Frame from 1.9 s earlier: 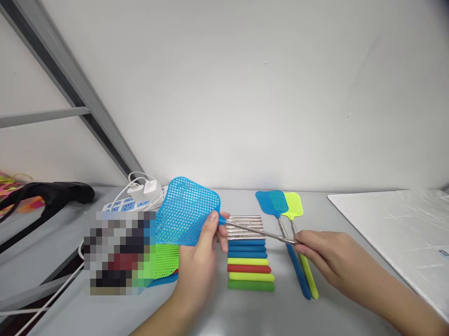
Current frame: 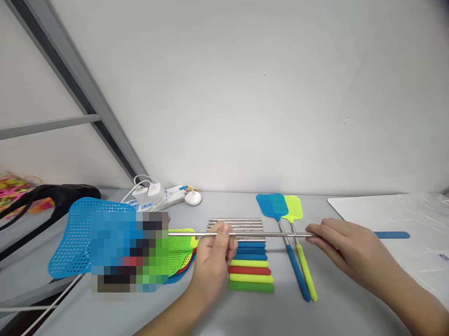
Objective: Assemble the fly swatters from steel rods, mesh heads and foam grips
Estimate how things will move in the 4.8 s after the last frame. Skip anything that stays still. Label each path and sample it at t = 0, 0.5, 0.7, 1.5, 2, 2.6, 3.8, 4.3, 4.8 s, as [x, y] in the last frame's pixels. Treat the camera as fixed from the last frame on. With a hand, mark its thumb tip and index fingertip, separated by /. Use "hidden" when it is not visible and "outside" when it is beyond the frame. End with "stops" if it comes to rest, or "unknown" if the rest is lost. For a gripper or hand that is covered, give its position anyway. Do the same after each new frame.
blue fly swatter: [228, 234] [207, 220] [204, 212] [207, 217] [206, 221] [196, 239] [232, 215] [257, 267] [266, 275]
left hand: [229, 226]/[230, 252] [202, 205]/[196, 234] [186, 196]/[181, 224] [197, 204]/[200, 230] [209, 211]/[213, 235] [256, 241]/[255, 270] [165, 201]/[180, 204] [242, 251]/[263, 264] unknown
right hand: [311, 241]/[308, 237] [311, 233]/[318, 237] [324, 223]/[330, 229] [317, 231]/[326, 237] [324, 227]/[328, 232] [282, 262]/[290, 268] [320, 231]/[317, 230] [272, 279]/[277, 297] [277, 276]/[284, 323]

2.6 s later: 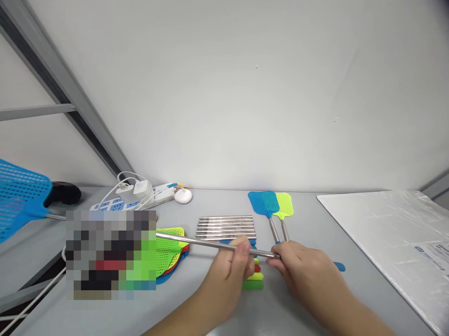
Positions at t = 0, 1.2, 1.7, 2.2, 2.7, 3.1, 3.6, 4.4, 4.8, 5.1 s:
blue fly swatter: [182, 239] [221, 214] [245, 266] [253, 274] [316, 225] [300, 233] [298, 234] [296, 234] stops
left hand: [245, 240]/[243, 269] [149, 200]/[166, 203] [230, 250]/[252, 263] unknown
right hand: [271, 260]/[278, 266] [308, 228]/[306, 227] [259, 277]/[264, 295] [264, 275]/[270, 322] [315, 227]/[323, 244] [300, 231]/[301, 220] [298, 234]/[301, 214] [293, 238]/[290, 220] [298, 227]/[290, 225] [297, 229]/[290, 226]

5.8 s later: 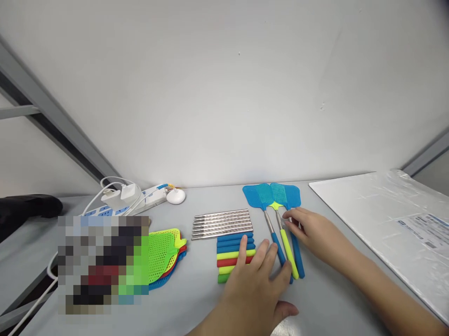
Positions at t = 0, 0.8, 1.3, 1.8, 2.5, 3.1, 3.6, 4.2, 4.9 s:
telescopic steel rod: [221, 213] [221, 213] [221, 213] [221, 213] [221, 213] [221, 213] [219, 217] [242, 179] [354, 249]
green foam grip: [222, 278] [222, 278] [222, 278] [222, 278] [222, 278] [222, 278] [233, 279] [247, 281] [281, 307]
right hand: [288, 219]/[284, 221] [288, 220]/[299, 229] [290, 222]/[299, 231] [291, 223]/[298, 232] [290, 222]/[297, 231] [283, 217]/[292, 228] [220, 213]/[222, 216] [246, 191]/[244, 187] [326, 241]/[324, 251]

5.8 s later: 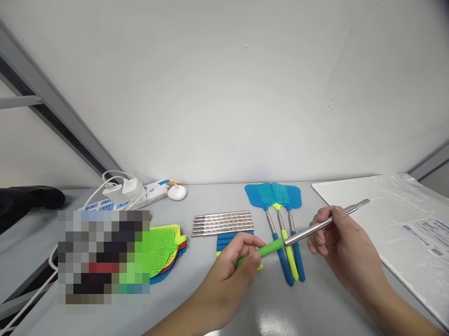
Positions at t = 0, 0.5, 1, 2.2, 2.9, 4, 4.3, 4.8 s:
telescopic steel rod: [327, 222] [308, 242] [259, 233] [189, 298] [63, 314] [267, 238] [265, 245] [264, 255]
green foam grip: [262, 252] [269, 273] [246, 273] hidden outside [245, 271] [240, 275] [237, 281]
green mesh swatter head: [149, 252] [149, 252] [149, 252] [149, 252] [140, 266] [317, 206] [320, 207] [321, 219]
left hand: [258, 250]/[264, 250] [275, 270]/[284, 276] [257, 280]/[263, 287] [194, 319]/[215, 282] outside [258, 269]/[259, 256] [251, 276]/[251, 260] [238, 286]/[243, 269]
right hand: [333, 208]/[319, 221] [298, 239]/[285, 251] [255, 211]/[273, 255] [156, 303]/[187, 326] [142, 300]/[140, 261] [315, 211]/[310, 218] [318, 214]/[310, 231] [310, 227]/[303, 252]

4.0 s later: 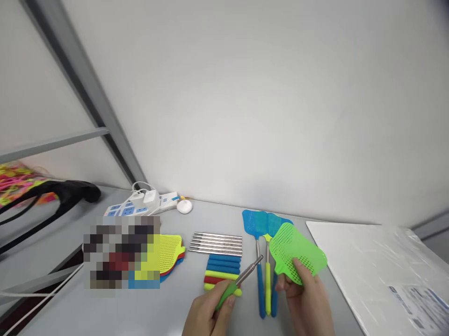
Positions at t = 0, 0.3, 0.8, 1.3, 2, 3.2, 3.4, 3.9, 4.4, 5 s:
telescopic steel rod: [248, 272] [246, 277] [244, 286] [246, 289] [241, 304] [227, 300] [227, 299] [236, 295] [245, 285] [266, 304]
green foam grip: [226, 295] [223, 296] [218, 301] [217, 305] [208, 325] [203, 315] [205, 310] [191, 295] [179, 282] [167, 288]
green mesh swatter head: [297, 253] [298, 255] [296, 266] [296, 266] [294, 271] [277, 265] [278, 266] [284, 281] [329, 303] outside
left hand: [235, 297]/[239, 285] [230, 301]/[233, 287] [217, 306]/[225, 293] [218, 310]/[225, 294] [216, 327]/[224, 334] [204, 320]/outside [204, 315]/[200, 332] [224, 302]/[230, 301] [190, 282]/[201, 278] [184, 292]/[198, 289]
right hand: [292, 258]/[289, 262] [294, 262]/[284, 275] [284, 272]/[274, 292] [285, 274]/[278, 302] [280, 281]/[282, 313] [254, 279]/[260, 312] [254, 274]/[260, 308] [245, 281]/[253, 313] unknown

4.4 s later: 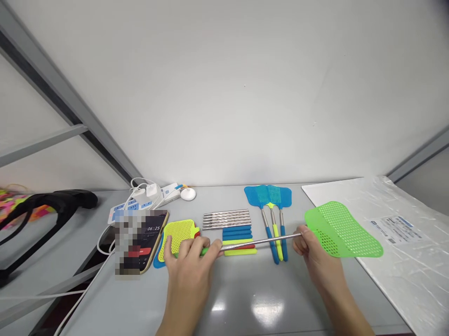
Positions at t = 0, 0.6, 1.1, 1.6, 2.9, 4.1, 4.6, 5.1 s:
telescopic steel rod: [260, 241] [279, 248] [276, 241] [253, 259] [301, 244] [298, 244] [290, 243] [313, 249]
green foam grip: [202, 251] [193, 257] [160, 254] [125, 276] [159, 274] [182, 268] [174, 271] [187, 263]
green mesh swatter head: [329, 234] [394, 242] [397, 233] [380, 251] [406, 213] hidden hidden hidden
left hand: [212, 249]/[220, 244] [209, 257]/[220, 253] [224, 288]/[223, 292] [227, 249]/[223, 280] [193, 248]/[195, 280] [160, 255]/[167, 273] [142, 257]/[157, 275] [154, 247]/[158, 262]

